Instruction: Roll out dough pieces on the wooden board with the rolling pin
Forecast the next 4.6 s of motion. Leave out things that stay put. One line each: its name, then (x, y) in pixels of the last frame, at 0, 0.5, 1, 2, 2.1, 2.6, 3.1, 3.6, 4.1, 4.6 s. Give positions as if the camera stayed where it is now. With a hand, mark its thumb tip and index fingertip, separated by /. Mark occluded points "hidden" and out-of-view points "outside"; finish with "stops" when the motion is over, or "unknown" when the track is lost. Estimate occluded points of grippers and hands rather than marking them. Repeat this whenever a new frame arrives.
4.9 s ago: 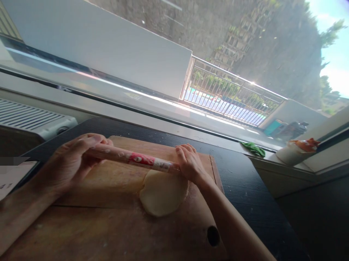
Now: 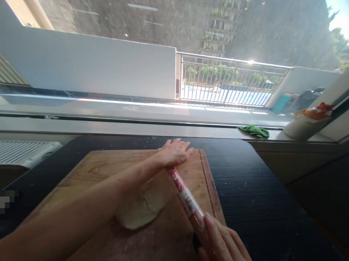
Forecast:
wooden rolling pin with red and white label: (183, 194) (167, 203) (186, 193) (136, 207) (138, 209) (134, 214) (142, 225) (135, 220) (133, 213) (136, 224)
left hand: (194, 149)/(191, 145) (166, 159)/(170, 151) (189, 152)/(186, 150) (118, 233)/(133, 202) (118, 237)/(134, 205) (111, 252)/(129, 212) outside/(127, 238) outside/(120, 232) outside/(111, 234) outside/(121, 238)

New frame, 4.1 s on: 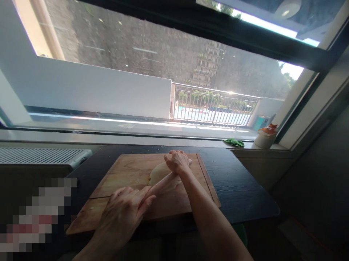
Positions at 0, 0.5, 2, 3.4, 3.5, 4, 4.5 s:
left hand: (153, 198)/(152, 192) (155, 207)/(159, 192) (154, 200)/(154, 193) (150, 196)/(151, 189) (151, 198)/(153, 190) (150, 198)/(150, 194) (151, 204)/(152, 195)
right hand: (167, 155)/(169, 155) (176, 163)/(175, 166) (179, 166)/(177, 169) (168, 158)/(170, 160) (171, 159)/(172, 162) (173, 160)/(174, 163) (178, 163)/(178, 167)

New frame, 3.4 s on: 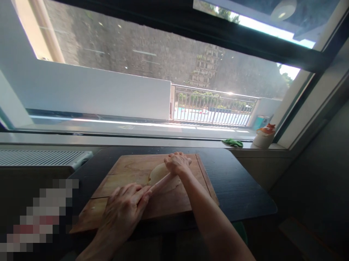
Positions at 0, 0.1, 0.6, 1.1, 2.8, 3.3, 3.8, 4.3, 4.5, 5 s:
wooden rolling pin with red and white label: (159, 184) (161, 185) (160, 186) (162, 190) (162, 186) (158, 184) (165, 193) (159, 187) (163, 193) (165, 179)
left hand: (150, 195)/(151, 189) (152, 198)/(153, 190) (150, 198)/(150, 194) (151, 204)/(152, 194) (144, 202)/(147, 198) (141, 197)/(142, 196) (145, 210)/(149, 203) (142, 200)/(141, 198) (144, 202)/(143, 203) (158, 161)/(156, 160)
right hand: (168, 158)/(170, 161) (170, 160)/(172, 163) (173, 161)/(174, 164) (178, 164)/(178, 168) (177, 163)/(177, 167) (173, 159)/(173, 161) (182, 170)/(181, 171) (176, 164)/(176, 167) (182, 172)/(181, 173) (178, 168)/(178, 168)

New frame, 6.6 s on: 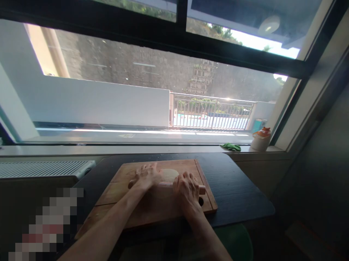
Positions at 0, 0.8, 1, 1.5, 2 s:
wooden rolling pin with red and white label: (166, 186) (168, 189) (168, 187) (165, 196) (167, 190)
left hand: (162, 170)/(157, 166) (160, 173)/(157, 168) (161, 170)/(158, 166) (157, 179)/(155, 173) (162, 171)/(159, 167)
right hand: (178, 179)/(178, 182) (176, 188)/(176, 189) (176, 186)/(177, 188) (173, 202)/(174, 199) (175, 190)/(177, 193)

